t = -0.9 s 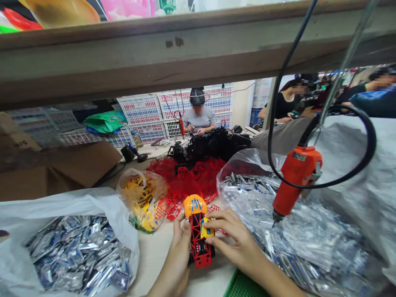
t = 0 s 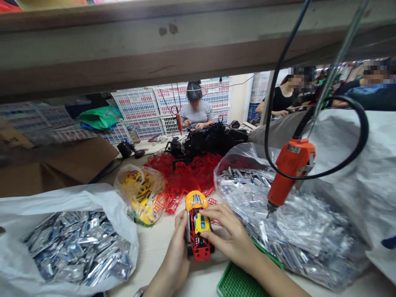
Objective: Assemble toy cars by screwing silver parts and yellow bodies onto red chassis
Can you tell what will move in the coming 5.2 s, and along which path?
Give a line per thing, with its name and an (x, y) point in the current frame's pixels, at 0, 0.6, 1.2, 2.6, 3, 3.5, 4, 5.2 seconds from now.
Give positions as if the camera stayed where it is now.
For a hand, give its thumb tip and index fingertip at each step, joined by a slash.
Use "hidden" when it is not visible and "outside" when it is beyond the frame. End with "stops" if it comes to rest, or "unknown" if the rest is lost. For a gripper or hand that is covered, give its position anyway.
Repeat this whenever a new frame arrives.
yellow and red toy car: (198, 225) (199, 225) (198, 225) (197, 224) (205, 229) (213, 238) (212, 243) (212, 243)
small yellow and blue roof panel: (202, 223) (204, 225) (203, 226) (198, 223) (207, 226) (216, 237) stops
orange electric screwdriver: (290, 173) (290, 173) (290, 173) (290, 173) (290, 176) (315, 234) (320, 234) (286, 212)
left hand: (190, 210)/(193, 209) (195, 218)/(188, 206) (202, 223)/(189, 207) (201, 219)/(187, 209) (213, 225)/(197, 215) (222, 235)/(206, 220) (218, 236)/(206, 226) (218, 236)/(207, 227)
right hand: (202, 232)/(199, 215) (207, 230)/(199, 216) (207, 231)/(199, 218) (266, 206)/(270, 199) (305, 178)/(273, 183) (275, 243)/(271, 234) (278, 237)/(279, 232) (241, 209)/(246, 204)

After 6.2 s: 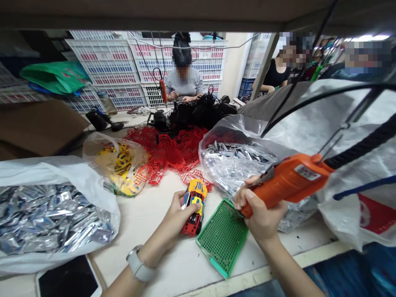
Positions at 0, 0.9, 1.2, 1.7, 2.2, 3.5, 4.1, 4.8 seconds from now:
orange electric screwdriver: (285, 184) (309, 191) (298, 193) (268, 189) (272, 189) (273, 187) (261, 191) (319, 200)
left hand: (199, 202)/(190, 194) (198, 199)/(189, 194) (195, 192)/(189, 195) (193, 193)/(189, 194) (196, 200)/(190, 194) (197, 199)/(188, 191) (197, 200)/(187, 192) (200, 197)/(189, 192)
right hand: (245, 188)/(249, 182) (258, 193)/(264, 188) (241, 190)/(247, 184) (220, 190)/(225, 182) (222, 189)/(228, 182) (224, 189)/(229, 181) (210, 192)/(217, 187) (267, 203)/(270, 196)

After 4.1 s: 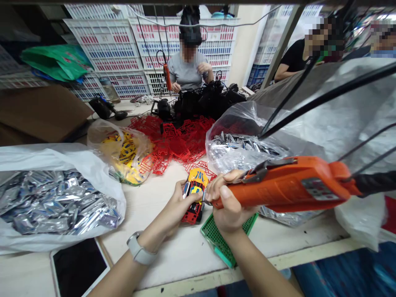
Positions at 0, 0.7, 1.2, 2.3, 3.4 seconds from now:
yellow and red toy car: (194, 196) (198, 196) (198, 197) (196, 196) (187, 185)
small yellow and blue roof panel: (196, 192) (204, 196) (205, 197) (201, 193) (188, 185)
orange electric screwdriver: (282, 186) (345, 201) (335, 199) (291, 176) (296, 120)
left hand: (203, 192)/(192, 183) (206, 188)/(194, 183) (200, 182)/(194, 185) (194, 179)/(190, 187) (178, 172)/(186, 173)
right hand: (219, 184)/(226, 180) (281, 198)/(284, 191) (274, 199)/(276, 194) (236, 176)/(241, 168) (279, 204)/(320, 188)

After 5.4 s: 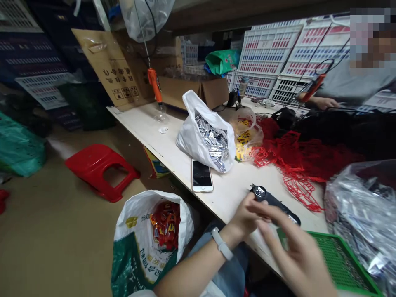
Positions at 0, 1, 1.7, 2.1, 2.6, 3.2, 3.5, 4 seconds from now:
black toy car base: hidden (276, 169) (289, 184) (300, 186) (296, 186) (293, 188) (297, 185) (298, 182)
red lattice car frame: (303, 191) (307, 189) (295, 186) (296, 185) (289, 186) (287, 188) (289, 185) (289, 183)
right hand: (257, 223)/(248, 208) (330, 196)/(323, 182) (316, 193)/(305, 186) (306, 194)/(307, 183) (317, 192)/(303, 183) (311, 195)/(296, 189) (309, 197)/(300, 188) (314, 198)/(298, 183)

